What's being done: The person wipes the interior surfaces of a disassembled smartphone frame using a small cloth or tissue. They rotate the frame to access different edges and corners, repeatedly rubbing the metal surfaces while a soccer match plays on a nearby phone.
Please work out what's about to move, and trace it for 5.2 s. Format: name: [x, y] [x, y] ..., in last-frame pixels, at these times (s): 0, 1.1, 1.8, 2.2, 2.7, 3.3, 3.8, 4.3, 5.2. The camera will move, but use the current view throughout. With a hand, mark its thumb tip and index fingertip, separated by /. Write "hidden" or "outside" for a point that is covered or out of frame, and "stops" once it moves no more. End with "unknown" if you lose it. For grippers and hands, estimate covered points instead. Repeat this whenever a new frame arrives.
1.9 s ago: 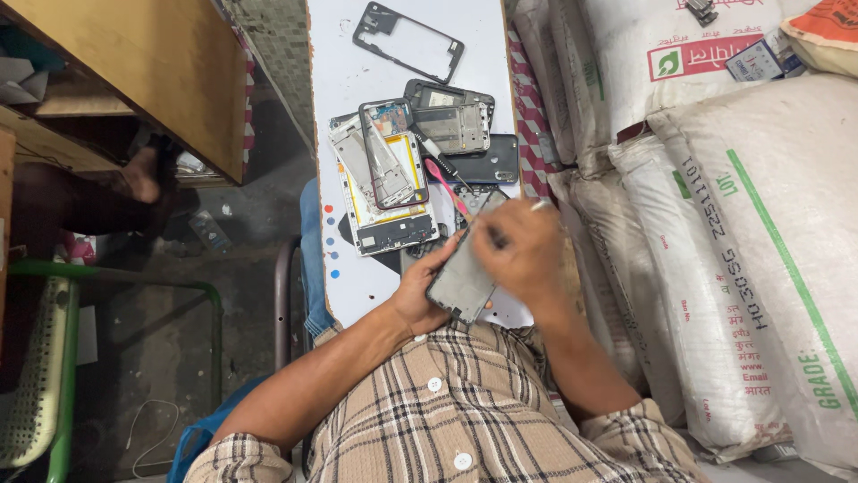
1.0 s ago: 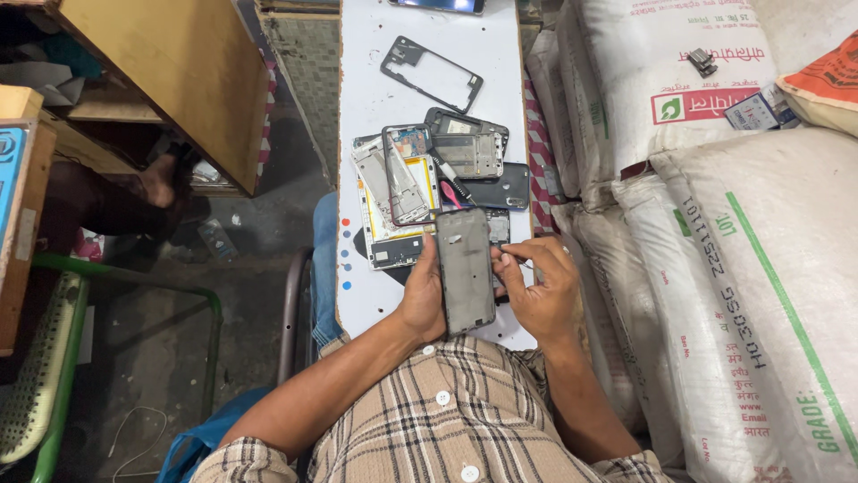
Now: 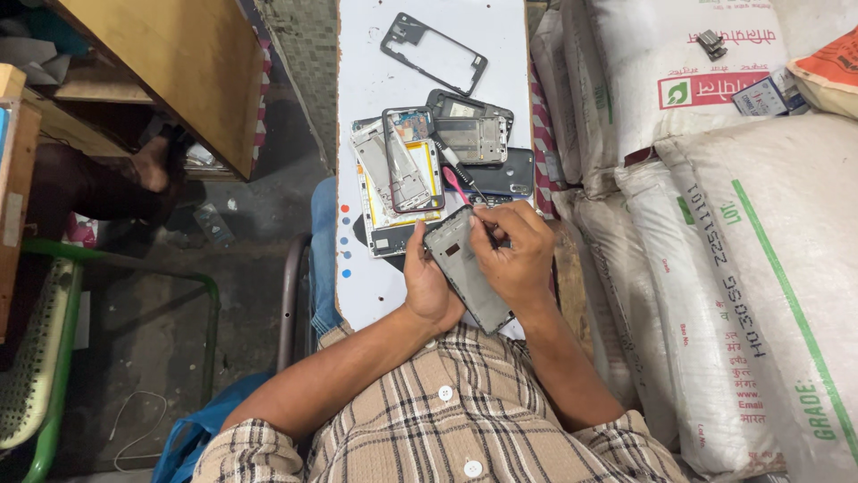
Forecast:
grey metal smartphone frame with black rim: [469, 270] [472, 264] [470, 268] [475, 279] [480, 276] stops
left hand: [420, 225]/[468, 214] [426, 222]/[487, 217] [426, 221]/[483, 213] [433, 221]/[484, 229] [435, 226]/[487, 218] stops
right hand: [474, 220]/[478, 208] [440, 255]/[438, 246] [443, 259]/[436, 245] [453, 242]/[454, 230] [459, 238]/[461, 231] [483, 218]/[486, 211] [483, 221]/[487, 214] [489, 222]/[491, 214] [490, 221]/[493, 216]

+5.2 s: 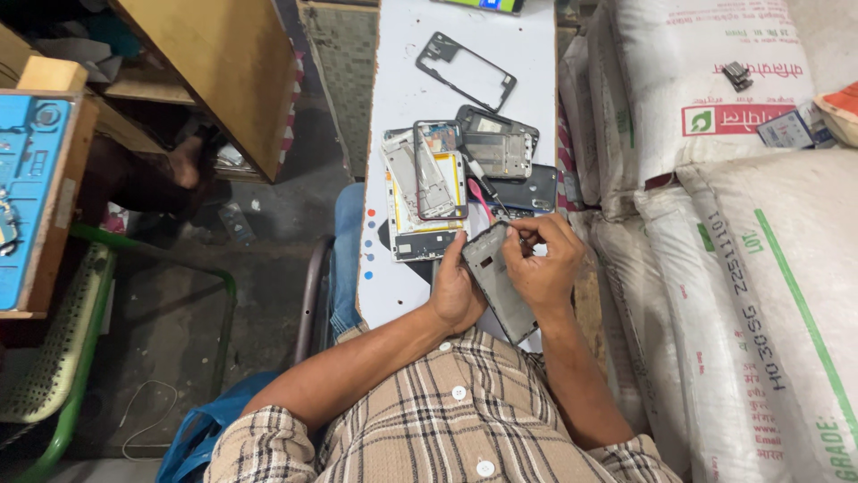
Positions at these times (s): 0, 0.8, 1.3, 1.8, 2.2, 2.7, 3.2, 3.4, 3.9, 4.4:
left hand: [460, 234]/[507, 229] [461, 235]/[507, 232] [461, 232]/[511, 227] [450, 230]/[509, 231] [448, 233]/[503, 236] [454, 239]/[507, 244] [430, 227]/[499, 223] [449, 231]/[503, 241] [459, 239]/[499, 235] [441, 234]/[502, 238]
right hand: [513, 228]/[517, 223] [510, 231]/[514, 226] [491, 245]/[497, 238] [492, 245]/[499, 237] [493, 243]/[499, 235] [482, 250]/[485, 240] [474, 271]/[472, 261] [481, 256]/[478, 251] [485, 246]/[495, 233] [478, 257]/[480, 246]

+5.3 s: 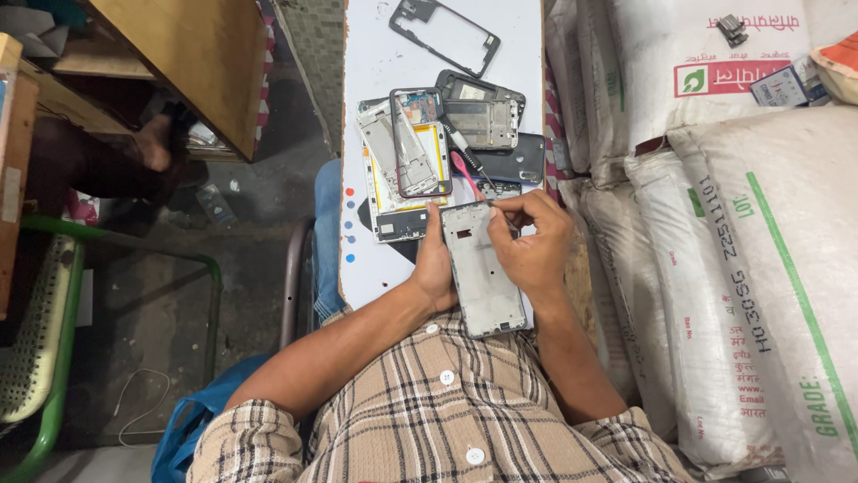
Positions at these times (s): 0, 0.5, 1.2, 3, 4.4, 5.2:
grey metal smartphone frame with black rim: [481, 268] [486, 270] [489, 272] [455, 256] stops
right hand: [496, 211]/[499, 204] [486, 219]/[488, 208] [471, 220]/[476, 212] [493, 249]/[495, 242] [487, 248]/[488, 241] [485, 248]/[485, 241]

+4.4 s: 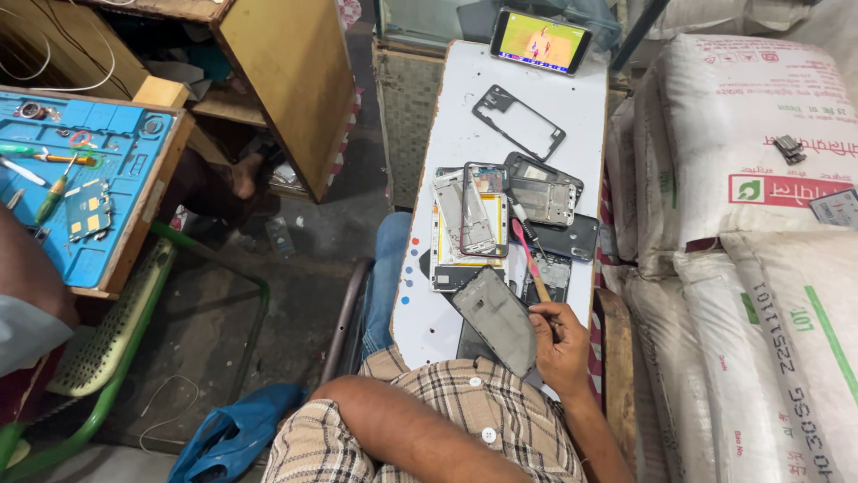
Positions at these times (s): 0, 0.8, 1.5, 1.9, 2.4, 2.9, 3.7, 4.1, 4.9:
grey metal smartphone frame with black rim: [497, 321] [499, 317] [496, 319] [496, 319] [497, 322] [498, 313] [502, 350] [503, 336] [502, 325]
left hand: outside [495, 307]/[482, 248] [490, 299]/[489, 265] [491, 300]/[488, 265] [490, 300]/[488, 265] [478, 289]/[480, 263] [492, 294]/[533, 318] [505, 305]/[543, 305] [499, 286]/[537, 307]
right hand: [533, 315]/[534, 309] [531, 315]/[531, 308] [528, 315]/[530, 310] [527, 317]/[529, 312] [529, 320]/[530, 315] [545, 314]/[545, 306] [548, 314]/[549, 310] [556, 291]/[559, 288] [538, 298]/[544, 293]

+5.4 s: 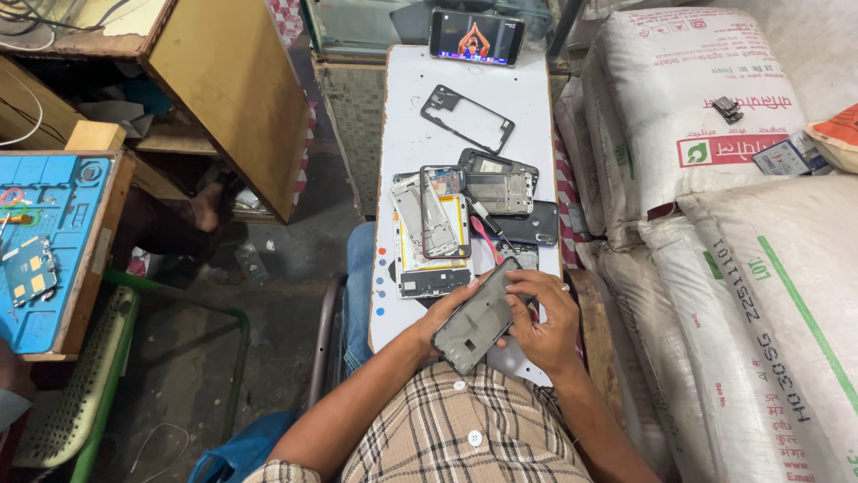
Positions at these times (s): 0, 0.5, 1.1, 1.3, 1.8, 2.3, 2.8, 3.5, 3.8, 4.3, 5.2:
left hand: [472, 281]/[503, 271] [465, 276]/[497, 278] [465, 274]/[498, 277] [466, 275]/[500, 284] [471, 283]/[496, 271] [467, 279]/[495, 284] [465, 279]/[492, 276] [465, 276]/[492, 269] [469, 279]/[499, 274] [469, 278]/[506, 271] [475, 282]/[520, 280]
right hand: [506, 295]/[513, 288] [497, 300]/[501, 293] [494, 302]/[498, 296] [494, 304]/[497, 296] [498, 303]/[503, 297] [495, 302]/[498, 296] [493, 301]/[497, 296] [491, 301]/[496, 295] [501, 326]/[494, 310] outside outside

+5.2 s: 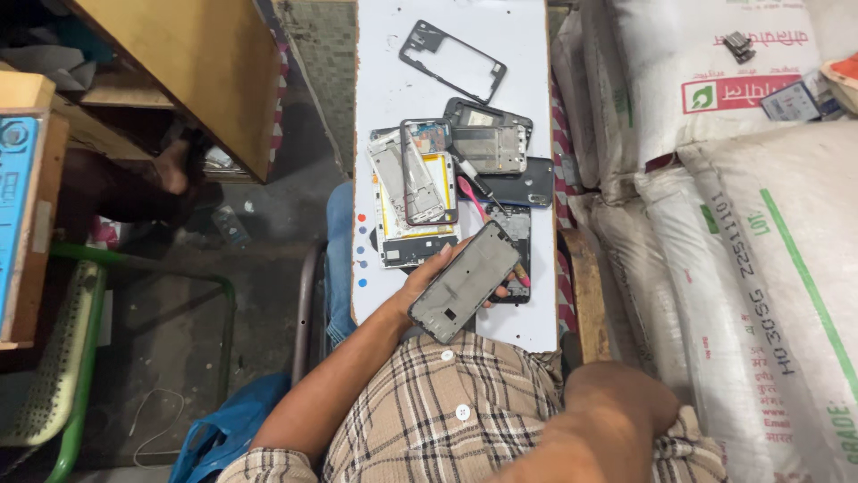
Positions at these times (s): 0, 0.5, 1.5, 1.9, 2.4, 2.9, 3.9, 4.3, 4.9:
grey metal smartphone frame with black rim: [464, 282] [457, 273] [461, 277] [463, 275] [465, 272] [462, 275] stops
left hand: [447, 246]/[495, 238] [441, 234]/[480, 237] [445, 244]/[472, 226] [445, 241]/[475, 220] [444, 245]/[477, 231] [437, 233]/[494, 239] [423, 218]/[478, 231] [429, 222]/[484, 234] [431, 221]/[485, 235]
right hand: outside [482, 235]/[484, 223] [460, 254]/[467, 248] [484, 220]/[490, 214] [485, 237]/[489, 230] [555, 224]/[555, 207] [537, 221]/[544, 215] stops

